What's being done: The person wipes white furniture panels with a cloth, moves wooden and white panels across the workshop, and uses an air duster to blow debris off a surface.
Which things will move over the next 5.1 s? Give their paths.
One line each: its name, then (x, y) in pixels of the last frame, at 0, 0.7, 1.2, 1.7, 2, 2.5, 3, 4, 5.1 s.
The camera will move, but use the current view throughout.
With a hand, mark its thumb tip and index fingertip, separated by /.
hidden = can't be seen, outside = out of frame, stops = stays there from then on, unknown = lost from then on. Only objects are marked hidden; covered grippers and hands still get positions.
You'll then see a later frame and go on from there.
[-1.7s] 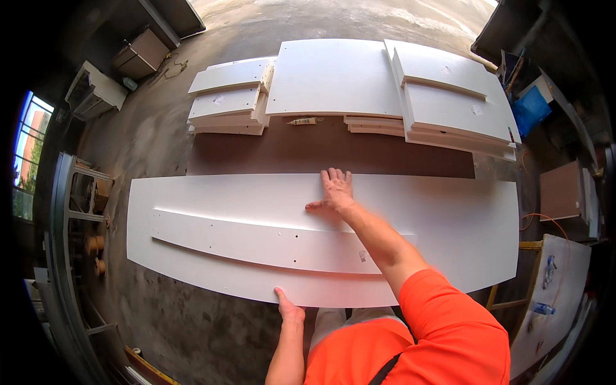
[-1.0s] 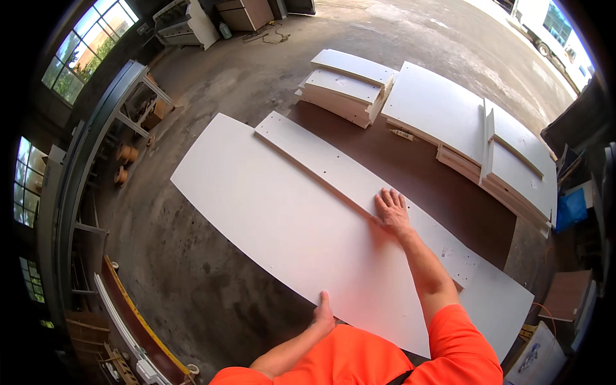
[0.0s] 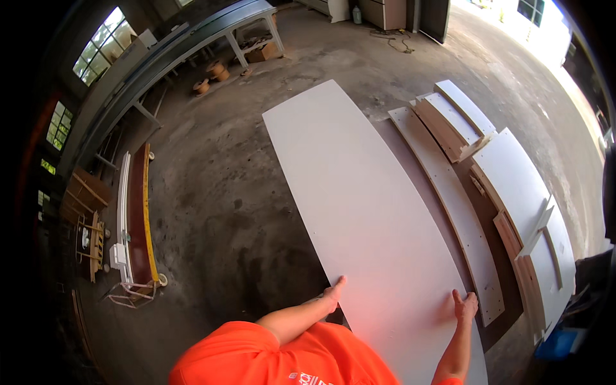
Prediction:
large white panel: (380, 245) (334, 228) (257, 204) (206, 207) (187, 212) (173, 201) (167, 196) (147, 210) (147, 210)
left hand: (346, 276)/(347, 287) (293, 265)/(309, 271) (210, 240)/(225, 242) (169, 233)/(181, 233) (156, 230)/(164, 233) (150, 231)/(160, 234) (142, 223)/(151, 227) (151, 275)/(153, 279) (149, 263)/(150, 267)
right hand: (455, 292)/(467, 295) (423, 233)/(441, 226) (258, 168)/(279, 168) (189, 162)/(201, 158) (177, 173)/(187, 171) (180, 178)/(185, 183) (169, 192)/(173, 199) (156, 244)/(161, 245) (162, 270)/(165, 275)

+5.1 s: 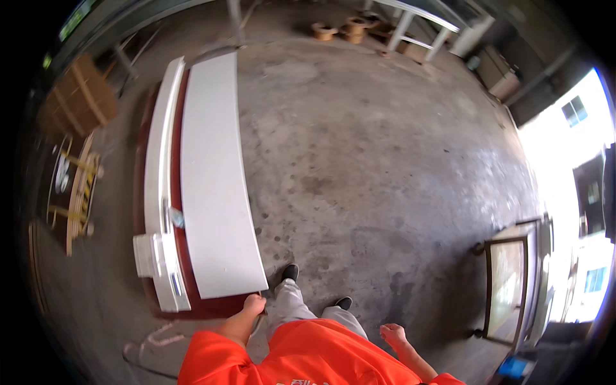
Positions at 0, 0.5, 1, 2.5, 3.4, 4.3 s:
left hand: (264, 301)/(262, 305) (335, 259)/(332, 257) (449, 315)/(446, 313) (488, 372)/(487, 370) (478, 378)/(476, 377) (460, 384)/outside
right hand: (382, 326)/(382, 330) (365, 374)/(358, 375) outside outside outside outside

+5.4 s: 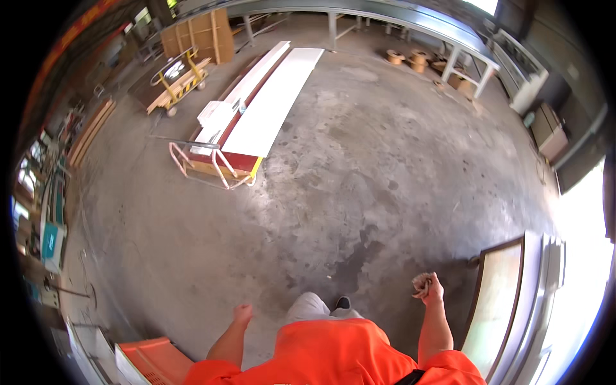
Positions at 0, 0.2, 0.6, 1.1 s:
large white panel: (275, 98) (275, 98) (275, 98) (256, 112)
crumpled beige cloth: (422, 285) (378, 193) (307, 123) (271, 112)
left hand: (251, 305)/(251, 307) (257, 353)/(255, 349) (260, 200)/(262, 202) (253, 170)/(259, 173)
right hand: (435, 272)/(424, 278) (382, 178)/(375, 185) (301, 115)/(303, 120) (270, 119)/(270, 114)

